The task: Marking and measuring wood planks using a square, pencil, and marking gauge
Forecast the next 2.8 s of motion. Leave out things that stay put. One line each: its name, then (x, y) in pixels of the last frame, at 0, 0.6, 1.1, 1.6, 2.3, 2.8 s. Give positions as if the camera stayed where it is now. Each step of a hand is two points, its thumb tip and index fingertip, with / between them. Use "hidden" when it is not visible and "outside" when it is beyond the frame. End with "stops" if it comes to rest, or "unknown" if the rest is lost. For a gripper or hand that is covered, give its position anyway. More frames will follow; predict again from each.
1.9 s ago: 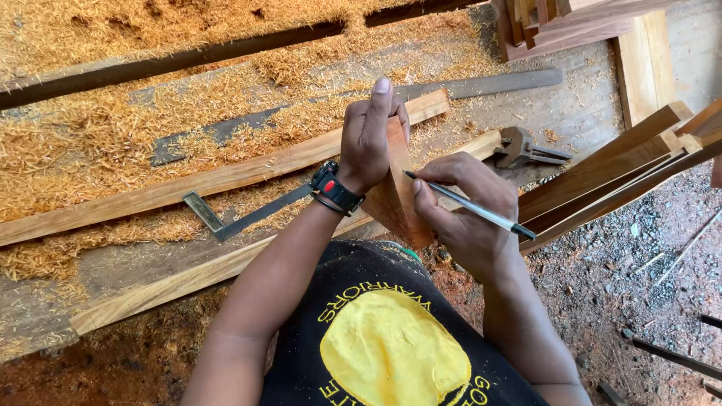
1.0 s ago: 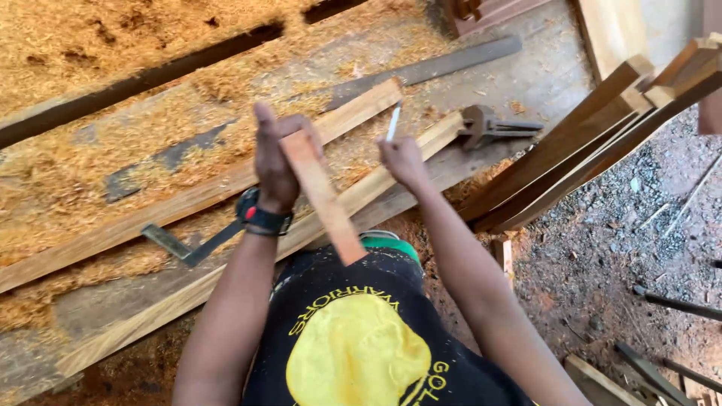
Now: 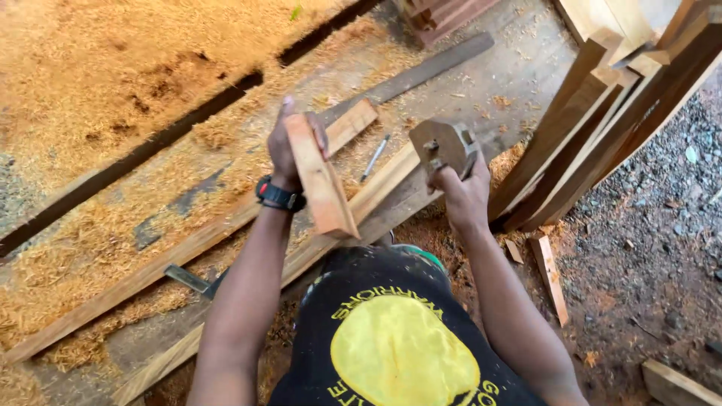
reddish wooden block: (319, 180) (329, 154) (310, 161) (307, 160) (301, 167) (304, 166)
wooden marking gauge: (444, 148) (334, 115) (319, 96) (317, 94) (313, 104) (316, 107)
left hand: (287, 99)/(319, 144) (285, 83)/(306, 83) (278, 103)/(285, 91) (281, 102)/(283, 95) (276, 102)/(284, 100) (276, 102)/(283, 103)
right hand: (436, 174)/(445, 143) (318, 106)/(344, 92) (298, 80)/(308, 68) (284, 82)/(292, 66) (287, 90)/(294, 76) (291, 92)/(296, 84)

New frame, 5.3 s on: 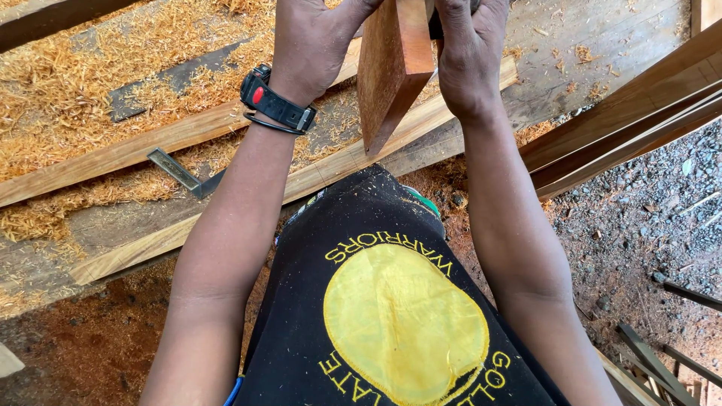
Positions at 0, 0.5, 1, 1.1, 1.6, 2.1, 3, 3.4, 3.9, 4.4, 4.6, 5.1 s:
reddish wooden block: hidden hidden (394, 72) (393, 71) (392, 68) (394, 86) (397, 62) (416, 43) (421, 34) (393, 47) (393, 57) (397, 58)
wooden marking gauge: (435, 20) (439, 8) outside outside outside outside outside (617, 74) (585, 97) outside outside outside

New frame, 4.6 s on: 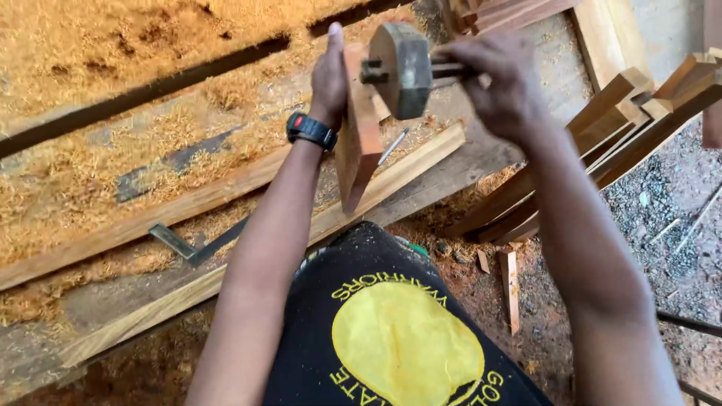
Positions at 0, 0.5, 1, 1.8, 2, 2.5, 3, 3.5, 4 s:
reddish wooden block: (358, 130) (363, 130) (359, 129) (361, 133) (361, 132) (360, 145) (366, 138) (362, 135) (361, 133)
wooden marking gauge: (402, 71) (401, 69) (385, 75) (385, 76) (393, 70) (380, 116) (420, 94) (384, 83) (385, 84)
left hand: (333, 28)/(346, 75) (339, 31)/(344, 65) (335, 27)/(345, 69) (335, 41)/(347, 59) (350, 49)/(351, 60) (341, 46)/(356, 61) (353, 51)/(361, 63) (346, 50)/(353, 66) (345, 52)/(352, 64)
right hand: (453, 69)/(438, 54) (437, 79)/(426, 92) (388, 73)/(379, 73) (383, 69)/(386, 83) (359, 72)/(380, 71) (385, 138)/(382, 100) (419, 119)/(413, 78) (380, 78)/(372, 69) (383, 79)/(376, 79)

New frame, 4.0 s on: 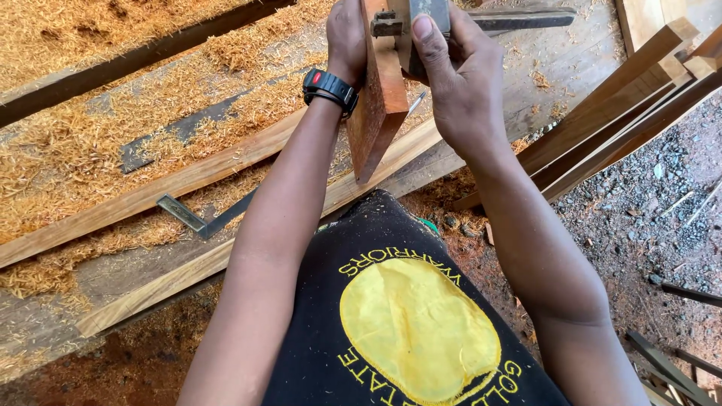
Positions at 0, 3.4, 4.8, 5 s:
reddish wooden block: (377, 96) hidden (405, 111) (415, 74)
wooden marking gauge: (420, 29) (430, 53) (546, 226) (560, 254)
right hand: (420, 21)/(408, 25) (421, 82)/(449, 37) (551, 237)/(550, 210) (573, 262)/(553, 232)

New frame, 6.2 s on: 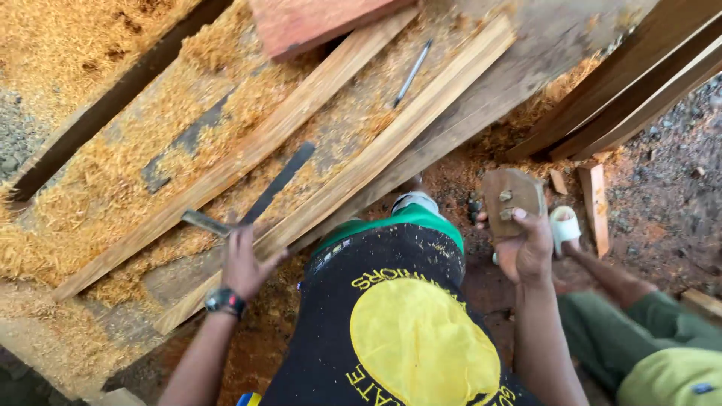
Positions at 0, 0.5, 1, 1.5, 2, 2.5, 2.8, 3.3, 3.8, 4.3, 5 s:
wooden marking gauge: (512, 203) (425, 296) (409, 307) (387, 281) (384, 309) (380, 310) (395, 292) (388, 301) (401, 276) (407, 289) outside
long pale wooden plank: (344, 180) (313, 221) (331, 258) (334, 294) (347, 304) (349, 301) (351, 302) (348, 308) (352, 303) (342, 309) (343, 352)
left hand: (283, 242)/(259, 221) (253, 303)/(240, 283) (299, 334)/(285, 306) (309, 332)/(321, 302) (323, 323)/(338, 325) (317, 327)/(342, 318) (318, 327)/(342, 318) (318, 329)/(342, 320) (316, 328)/(344, 316) (305, 346)/(335, 323) (332, 346)/(358, 351)
right hand: (517, 214)/(516, 183) (417, 309)/(425, 275) (394, 313)/(412, 285) (348, 274)/(406, 265) (343, 302)/(401, 292) (341, 311)/(408, 286) (353, 291)/(423, 270) (347, 294)/(419, 282) (356, 277)/(432, 259) (367, 289)/(434, 274) outside

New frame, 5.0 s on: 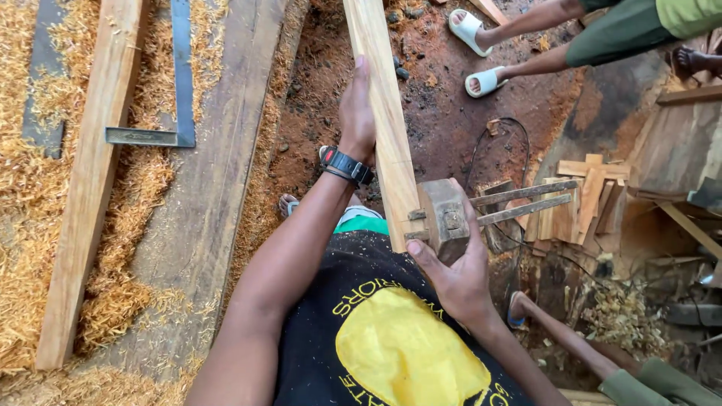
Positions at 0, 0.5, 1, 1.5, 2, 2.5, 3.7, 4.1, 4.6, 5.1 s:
wooden marking gauge: (444, 219) (444, 186) (441, 179) (446, 200) (437, 149) (429, 186) (398, 122) (409, 57) (416, 37) (356, 20)
long pale wooden plank: (379, 79) (384, 78) (381, 77) (382, 67) (381, 60) (360, 53) (241, 18) outside outside outside
left hand: (362, 61)/(392, 78) (366, 61)/(386, 65) (364, 63)/(392, 79) (363, 62)/(391, 78) (369, 69)/(387, 90) (350, 83)/(370, 92) (254, 156)/(230, 141) (258, 65)/(231, 39) (266, 49)/(242, 20) (265, 45)/(243, 25)
right hand: (411, 243)/(454, 185) (411, 211)/(452, 152) (407, 202)/(454, 145) (407, 220)/(457, 161) (405, 181)/(454, 122) (399, 211)/(447, 145) (375, 136)/(405, 93) (382, 70)/(411, 38) (391, 43)/(422, 21) (327, 23)/(361, 5)

